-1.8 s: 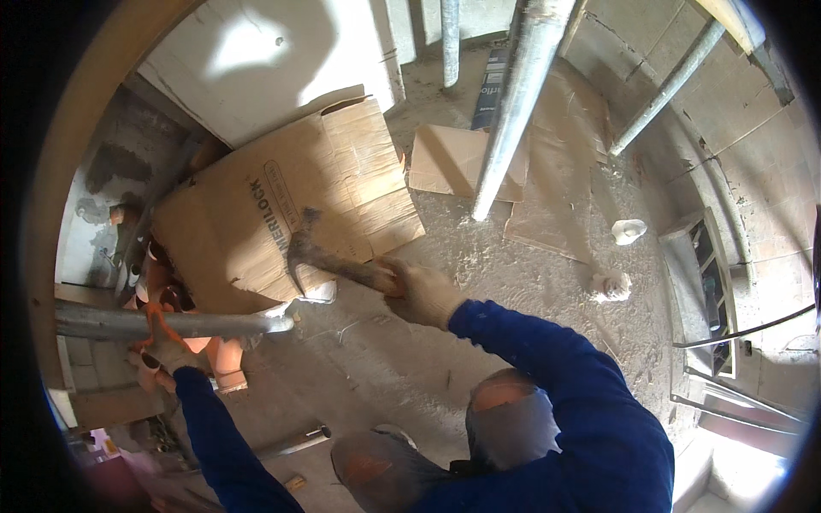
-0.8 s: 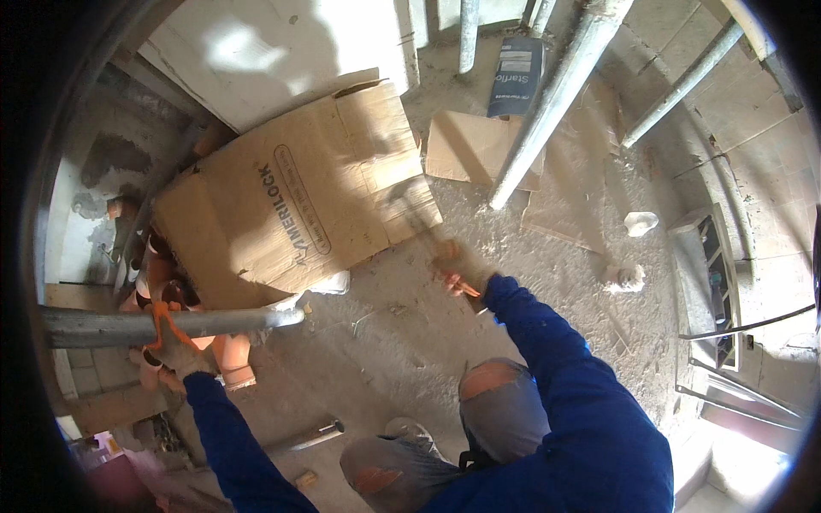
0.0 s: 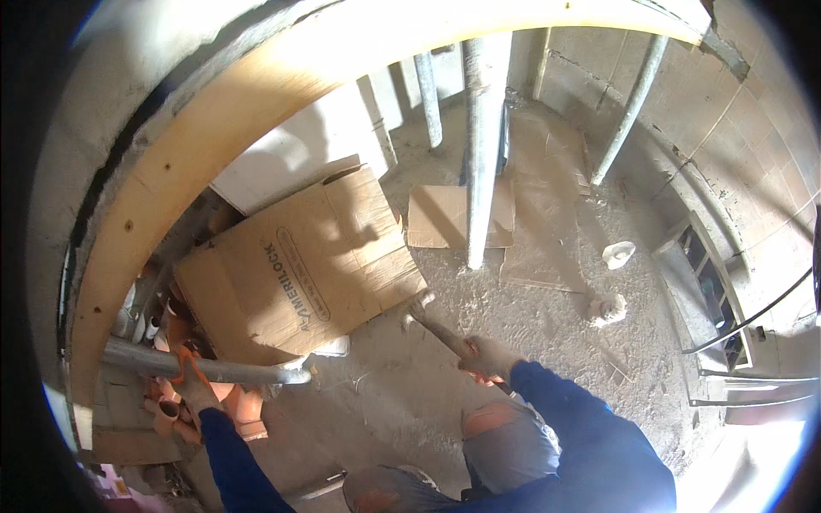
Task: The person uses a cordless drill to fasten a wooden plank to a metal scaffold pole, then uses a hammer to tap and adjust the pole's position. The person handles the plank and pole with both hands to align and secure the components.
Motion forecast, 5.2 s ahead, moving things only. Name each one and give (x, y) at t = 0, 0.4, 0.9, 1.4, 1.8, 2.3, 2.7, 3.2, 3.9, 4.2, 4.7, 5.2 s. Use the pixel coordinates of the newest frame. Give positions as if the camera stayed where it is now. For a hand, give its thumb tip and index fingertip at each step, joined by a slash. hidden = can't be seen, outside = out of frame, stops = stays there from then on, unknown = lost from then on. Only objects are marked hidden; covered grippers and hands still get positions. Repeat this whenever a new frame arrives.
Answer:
claw hammer: (444, 336) (556, 371) (549, 376) (553, 378) (552, 379) (552, 380) (548, 377) (549, 378) (584, 344) (645, 299) (554, 309) (479, 332)
galvanized metal scaffold pole: (484, 147) (484, 147) (470, 144) (468, 164) (474, 169) (469, 173) (467, 154) (456, 152) (451, 162) (443, 160) stops
left hand: (183, 355)/(172, 355) (423, 239)/(373, 191) (472, 57)/(469, 53) (459, 45)/(453, 43) (464, 56)/(464, 55) (456, 48)/(442, 56) (469, 61)/(465, 63) (467, 50)/(458, 53) (452, 52)/(448, 44) (441, 46)/(428, 40) stops
right hand: (464, 365)/(465, 355) (558, 398)/(562, 386) (551, 407)/(554, 401) (557, 405)/(559, 398) (556, 405)/(557, 399) (557, 406)/(558, 401) (553, 407)/(555, 402) (554, 406)/(554, 401) (581, 354)/(579, 343) (646, 292)/(640, 284) (547, 304)/(538, 307) (479, 336)/(474, 341)

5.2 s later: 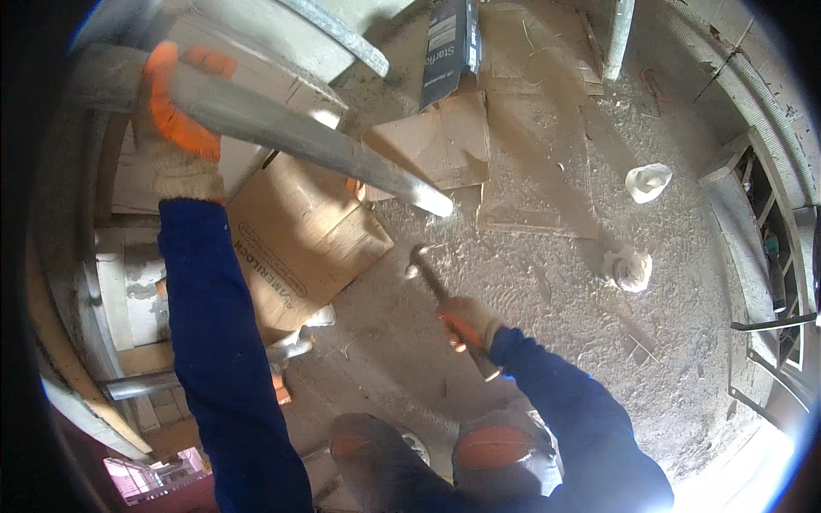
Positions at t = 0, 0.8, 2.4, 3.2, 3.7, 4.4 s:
claw hammer: (446, 301) (504, 246) (604, 229) (486, 303) (449, 296) (430, 285)
galvanized metal scaffold pole: (293, 132) (291, 134) (285, 130) (332, 128) (340, 126) (340, 126)
left hand: (160, 61)/(174, 54) (155, 67)/(174, 55) (148, 77)/(177, 59) (244, 27)/(227, 25) (229, 383)/(237, 370) (196, 345)/(195, 345)
right hand: (442, 308)/(442, 311) (482, 252)/(476, 252) (572, 208)/(563, 205) (505, 333)/(512, 318) (468, 292)/(475, 284) (433, 290)/(439, 278)

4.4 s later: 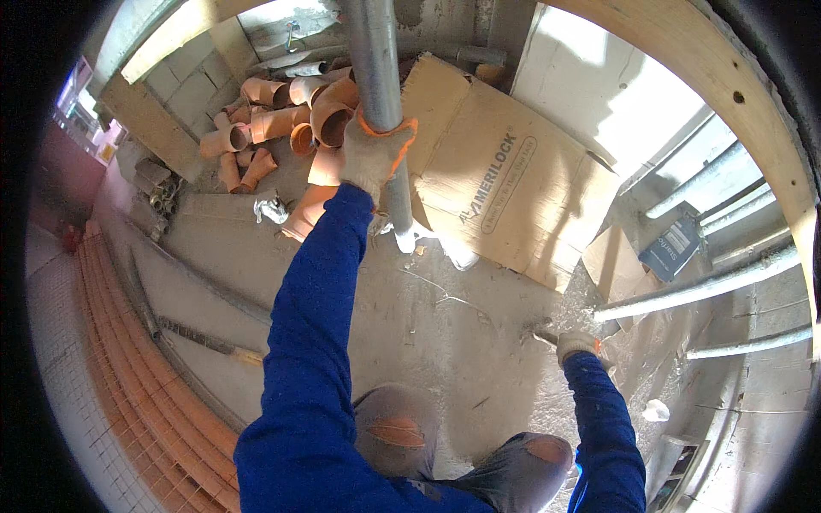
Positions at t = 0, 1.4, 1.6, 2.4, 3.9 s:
left hand: (412, 125)/(392, 115) (416, 126)/(397, 119) (415, 135)/(402, 122) (421, 130)/(401, 114) (436, 175)/(388, 147)

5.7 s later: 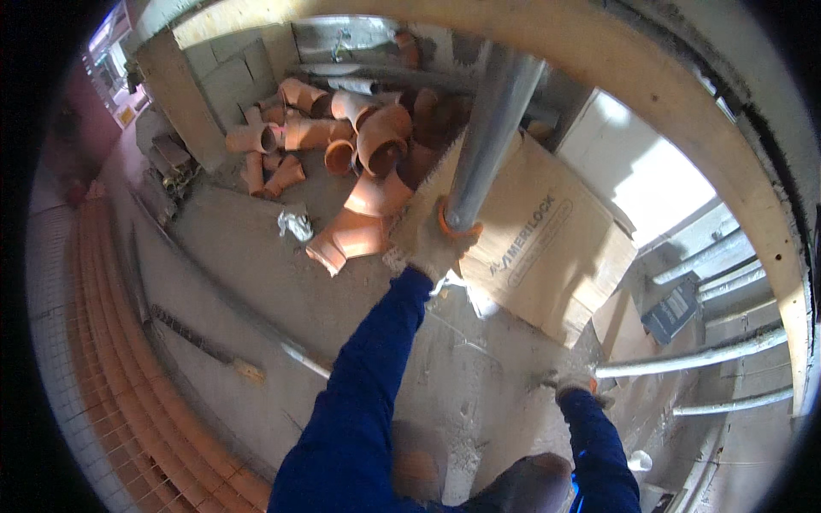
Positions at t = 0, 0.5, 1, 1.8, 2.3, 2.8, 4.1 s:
galvanized metal scaffold pole: (471, 192) (470, 190) (468, 192) (484, 185) stops
right hand: (553, 385)/(566, 382) (554, 386)/(568, 387) (562, 388)/(570, 385) (564, 390)/(572, 386) (568, 401)/(572, 388) stops

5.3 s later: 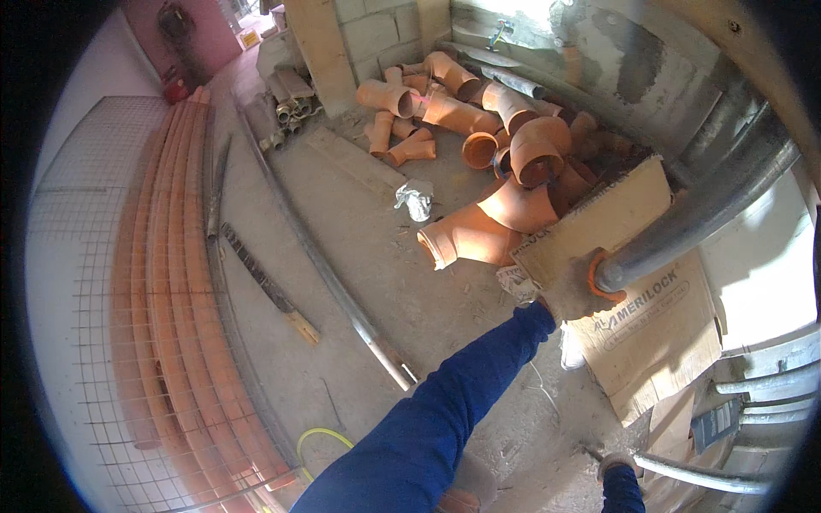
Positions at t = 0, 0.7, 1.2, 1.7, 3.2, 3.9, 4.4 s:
claw hammer: hidden hidden (604, 460) (604, 460) (603, 465) (600, 468) (597, 479)
galvanized metal scaffold pole: (641, 256) (641, 258) (639, 258) (638, 258) (633, 252) (622, 250) (630, 255)

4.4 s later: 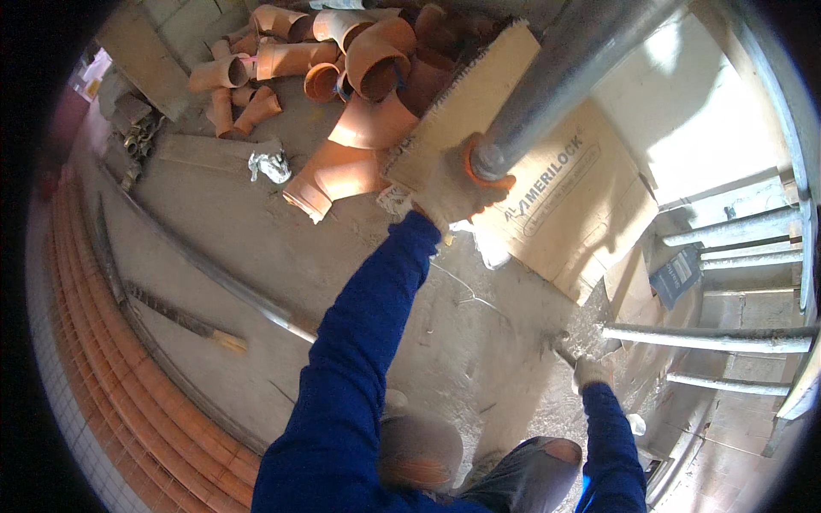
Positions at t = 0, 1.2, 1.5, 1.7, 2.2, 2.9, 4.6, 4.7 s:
galvanized metal scaffold pole: (516, 132) (555, 120) (548, 113) (548, 116) (571, 119) (550, 137) (532, 100) (535, 96)
left hand: (515, 185)/(495, 160) (508, 192)/(493, 156) (507, 177)/(490, 152) (506, 177)/(494, 155) (516, 181)/(506, 161) (526, 179)/(517, 160) (496, 178)/(491, 164) (496, 177)/(492, 167)
right hand: (582, 367)/(584, 369) (499, 98)/(518, 79) (501, 95)/(513, 81) (500, 91)/(514, 85) (509, 104)/(529, 83) (525, 91)/(552, 73) (491, 84)/(513, 83) (493, 84)/(514, 84)

